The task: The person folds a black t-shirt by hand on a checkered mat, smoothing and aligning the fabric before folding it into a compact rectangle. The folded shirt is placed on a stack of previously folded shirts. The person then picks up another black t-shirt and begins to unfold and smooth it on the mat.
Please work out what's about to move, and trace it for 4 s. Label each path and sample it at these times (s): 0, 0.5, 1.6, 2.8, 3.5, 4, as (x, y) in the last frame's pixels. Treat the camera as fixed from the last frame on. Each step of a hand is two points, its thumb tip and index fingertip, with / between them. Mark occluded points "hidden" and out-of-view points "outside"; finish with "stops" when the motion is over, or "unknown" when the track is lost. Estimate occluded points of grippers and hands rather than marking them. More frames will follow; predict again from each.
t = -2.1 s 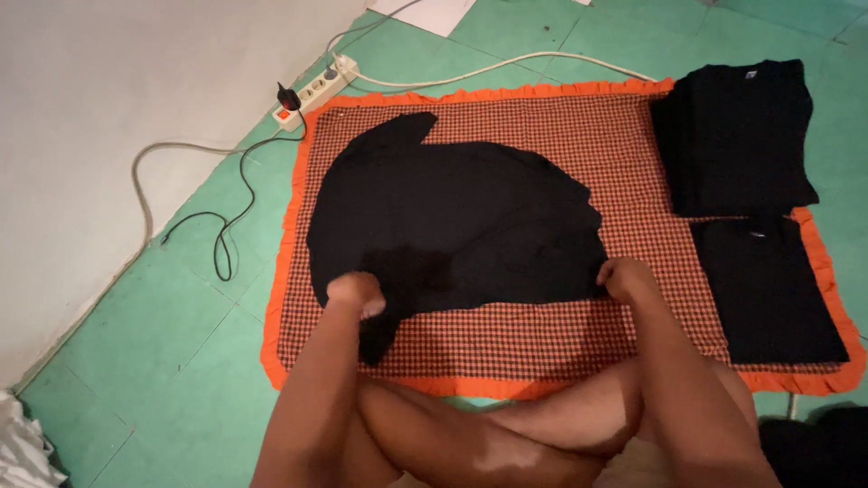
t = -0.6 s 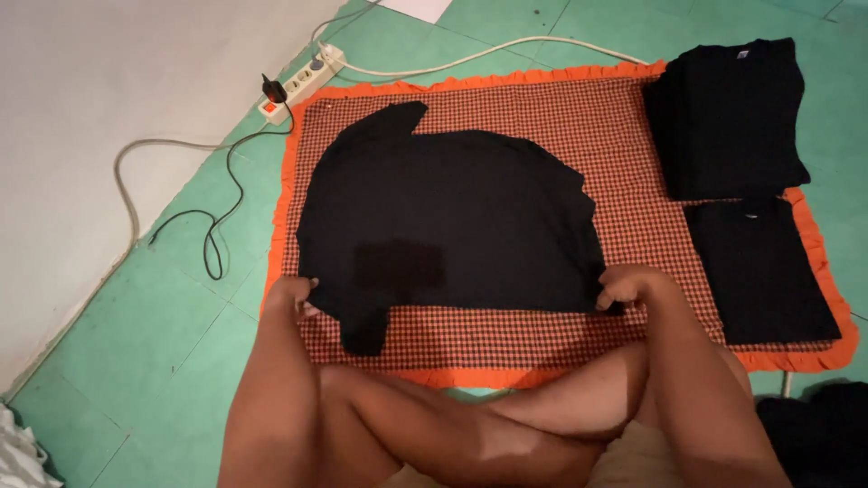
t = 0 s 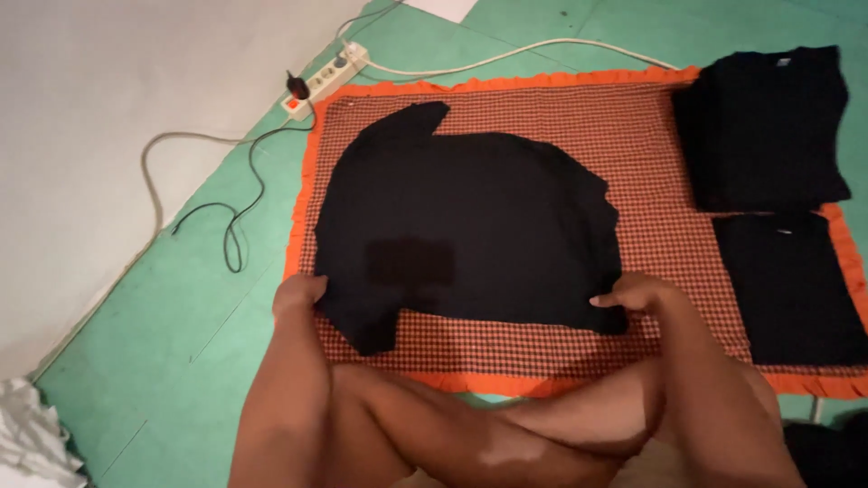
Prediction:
black t-shirt: (461, 228) (468, 229) (469, 231) (479, 229) stops
left hand: (322, 277)/(306, 289) (323, 246)/(324, 237) (474, 203)/(476, 196) (590, 175)/(577, 173) (583, 155)/(583, 149) (588, 112)/(584, 112)
right hand: (581, 306)/(609, 302) (592, 288)/(616, 298) (629, 226)/(628, 224) (617, 221)/(620, 213) (624, 217)/(627, 217) (624, 221)/(624, 220)

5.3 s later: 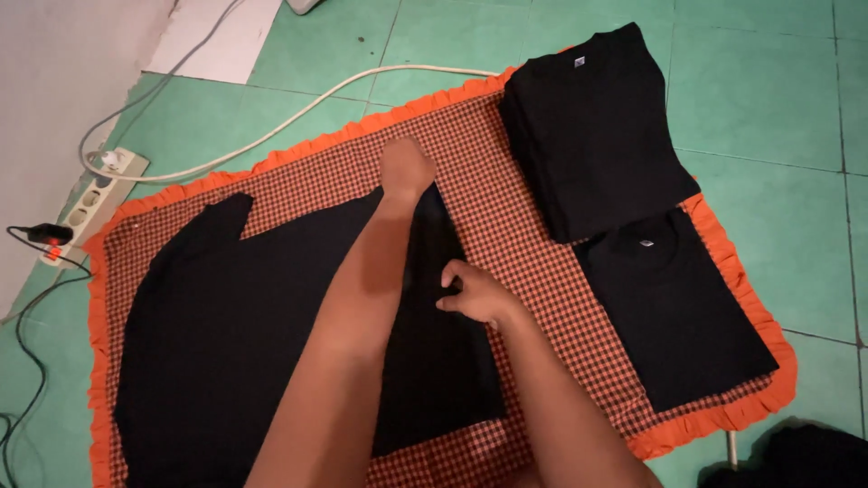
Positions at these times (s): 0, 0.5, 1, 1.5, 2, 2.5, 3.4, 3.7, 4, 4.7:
black t-shirt: (301, 339) (299, 339) (330, 345) (327, 349) (323, 337) (311, 337) (308, 333) (306, 333) (304, 336) (298, 339)
left hand: (425, 155)/(418, 167) (427, 169)/(424, 160) (280, 228)/(278, 219) (232, 257)/(229, 243) (207, 238)/(199, 223) (229, 331)/(216, 325) (256, 457)/(252, 453) (250, 468)/(249, 463) (252, 475)/(253, 473) (257, 474)/(255, 464)
right hand: (438, 307)/(445, 285) (461, 329)/(461, 304) (465, 218)/(473, 198) (446, 183)/(450, 172) (448, 177)/(441, 175) (475, 266)/(490, 241) (509, 368)/(517, 367) (488, 359)/(492, 336) (481, 368)/(488, 359) (477, 415)/(502, 362)

